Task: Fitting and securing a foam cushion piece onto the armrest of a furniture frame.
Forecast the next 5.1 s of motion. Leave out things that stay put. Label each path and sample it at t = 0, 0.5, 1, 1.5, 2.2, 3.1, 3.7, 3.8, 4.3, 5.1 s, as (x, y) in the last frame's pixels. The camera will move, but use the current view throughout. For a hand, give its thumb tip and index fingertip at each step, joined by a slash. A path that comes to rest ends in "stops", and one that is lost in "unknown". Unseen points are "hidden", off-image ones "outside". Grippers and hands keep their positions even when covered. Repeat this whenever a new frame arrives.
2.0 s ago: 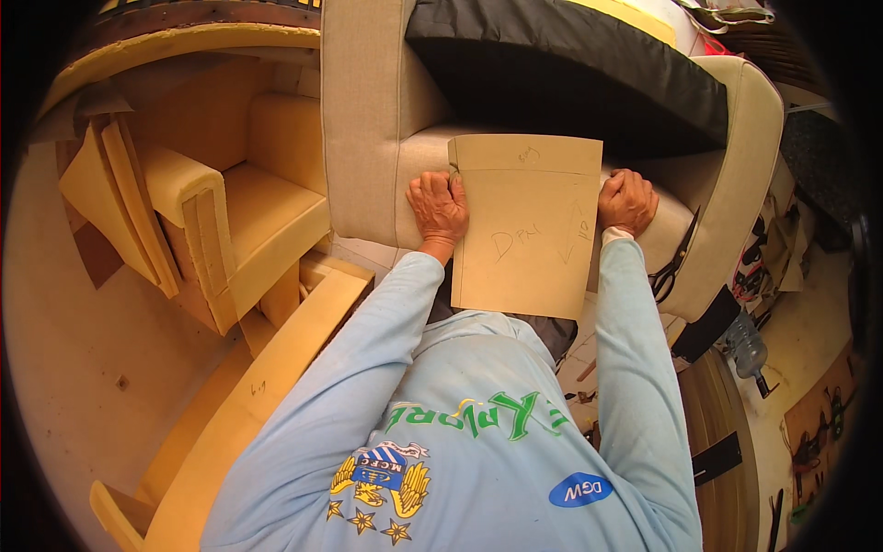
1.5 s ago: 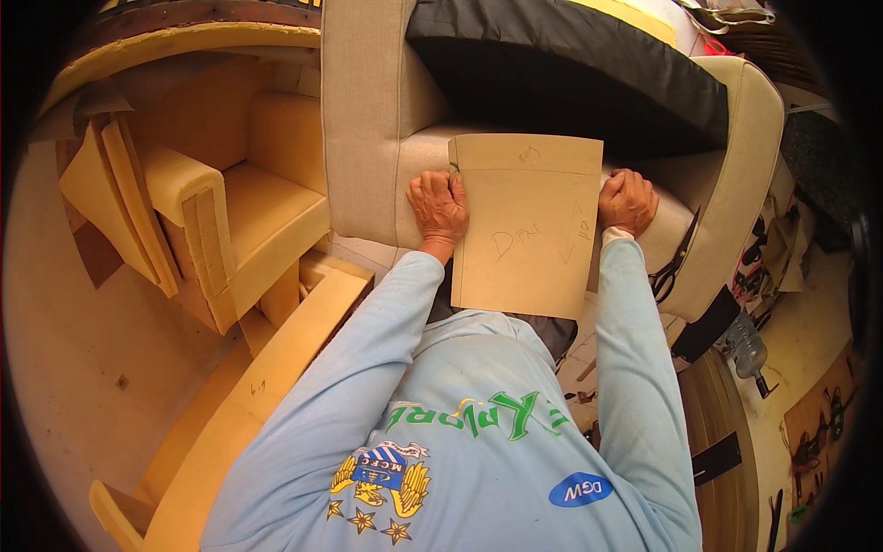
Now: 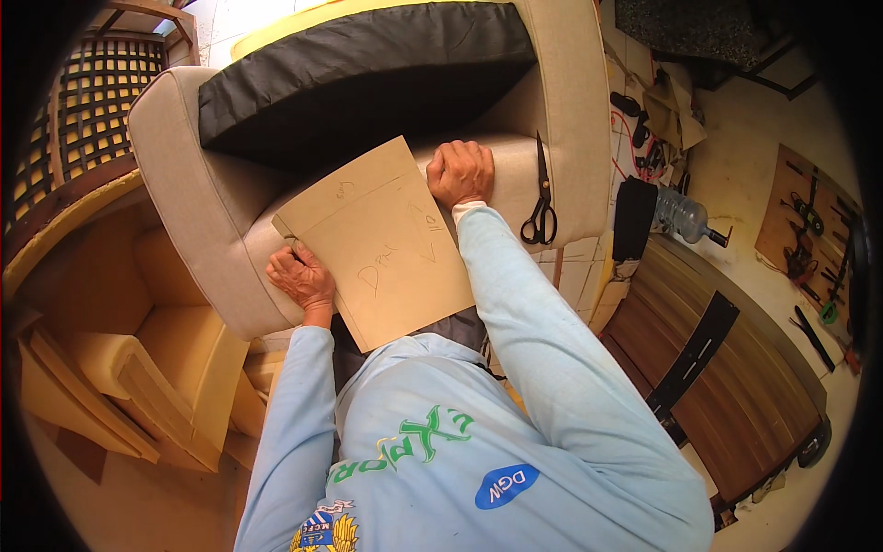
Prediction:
tan cardboard template sheet: (377, 246) (377, 246) (377, 246) (377, 246) (233, 290) (257, 261) (281, 257) (298, 248) (325, 235) (335, 223)
large black scissors: (542, 197) (542, 197) (542, 197) (508, 202) (462, 209) (462, 220) (462, 220) (462, 220) (494, 201) (500, 219)
left hand: (303, 241)/(293, 247) (302, 239)/(296, 244) (276, 273)/(268, 269) (296, 268)/(298, 266) (209, 349)/(220, 338) (221, 316)/(231, 314) (233, 302)/(237, 298) (240, 290)/(246, 287) (250, 269)/(262, 264) (257, 258)/(211, 253)
right hand: (441, 152)/(444, 158) (442, 154)/(447, 160) (453, 138)/(457, 123) (514, 182)/(537, 161) (473, 214)/(478, 197) (550, 197)/(559, 195) (522, 188)/(539, 179) (487, 191)/(508, 172) (477, 202)/(487, 181) (408, 226)/(427, 191)

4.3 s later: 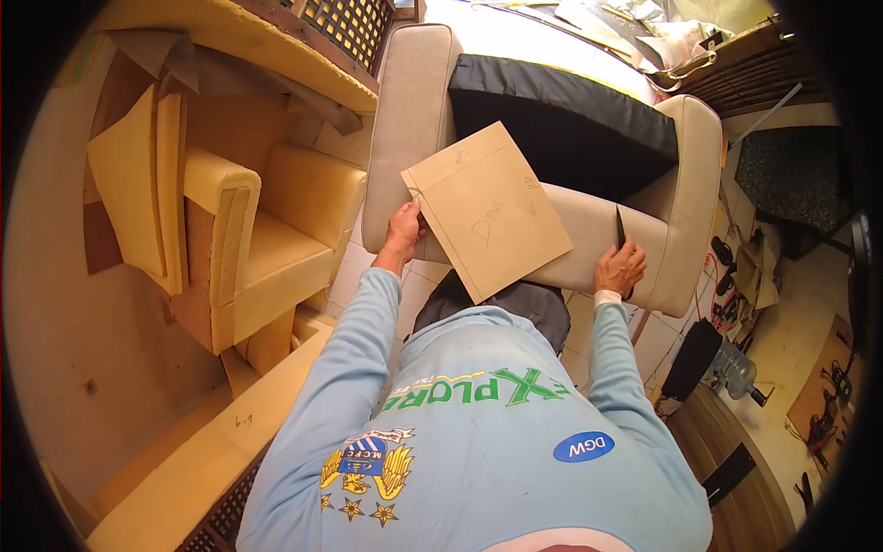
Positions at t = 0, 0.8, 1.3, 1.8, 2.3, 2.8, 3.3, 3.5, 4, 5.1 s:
tan cardboard template sheet: (487, 211) (499, 208) (508, 203) (515, 209) (488, 232) stops
left hand: (416, 197)/(425, 202) (428, 192)/(390, 165) (446, 162)/(442, 162) (454, 152)/(447, 151) (451, 155)/(457, 145) (454, 162)/(456, 150) (455, 154)/(457, 145) (452, 151)/(461, 145) (449, 155)/(461, 144) (447, 155)/(449, 152)
right hand: (608, 244)/(621, 230) (554, 237)/(577, 219) (552, 242)/(579, 227) (451, 219)/(468, 194) (420, 212)/(436, 195) (423, 217)/(438, 189) stops

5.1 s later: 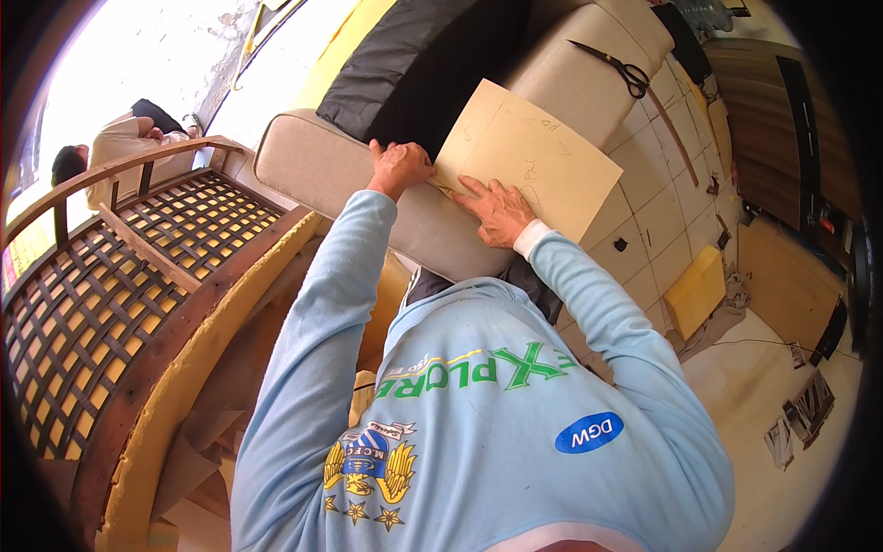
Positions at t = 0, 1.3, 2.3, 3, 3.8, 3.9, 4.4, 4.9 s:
tan cardboard template sheet: (526, 163) (521, 170) (552, 149) (558, 144) (558, 143) (558, 145) (559, 147) (535, 160)
left hand: (431, 173)/(425, 168) (430, 173)/(432, 161) (408, 175)/(406, 153) (435, 176)/(435, 182) (433, 167)/(424, 155) (434, 169)/(426, 157) (455, 221)/(448, 194) (437, 213)/(398, 170)
right hand: (490, 225)/(461, 197) (486, 228)/(462, 190) (509, 186)/(496, 143) (512, 180)/(507, 140) (512, 181)/(507, 141) (512, 181)/(507, 141) (512, 177)/(506, 138) (500, 209)/(481, 177)

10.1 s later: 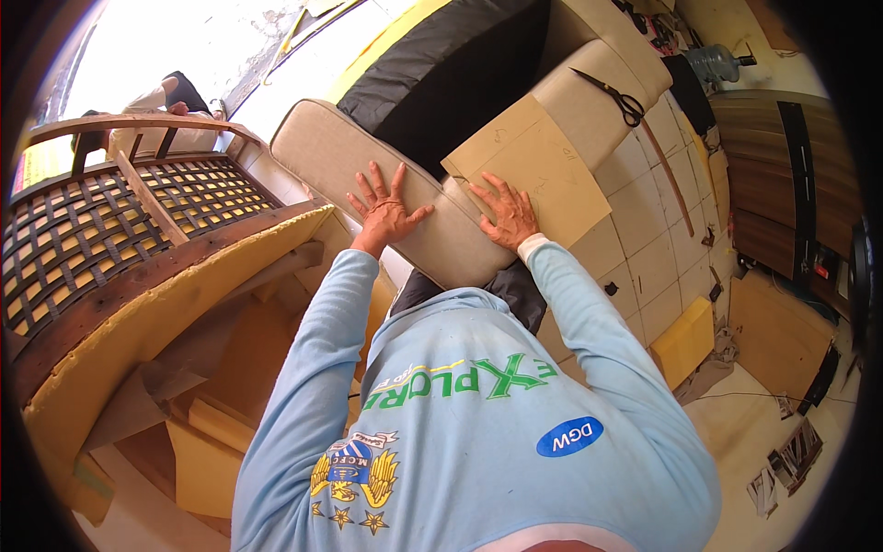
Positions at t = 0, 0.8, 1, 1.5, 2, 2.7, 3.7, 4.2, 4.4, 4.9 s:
tan cardboard template sheet: (527, 174) (535, 170) (569, 152) stops

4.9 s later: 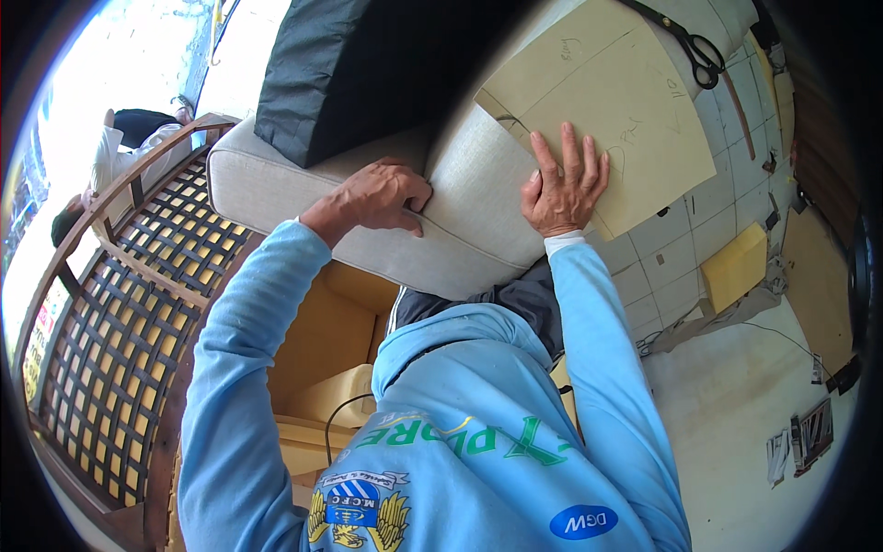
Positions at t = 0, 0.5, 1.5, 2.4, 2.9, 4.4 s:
tan cardboard template sheet: (602, 115) (602, 115) (602, 115) (602, 115) (602, 115) (540, 166)
left hand: (418, 230)/(410, 209) (417, 219)/(414, 210) (342, 213)/(296, 195) (342, 213)/(296, 193) (341, 213)/(297, 194) (432, 215)/(429, 209)

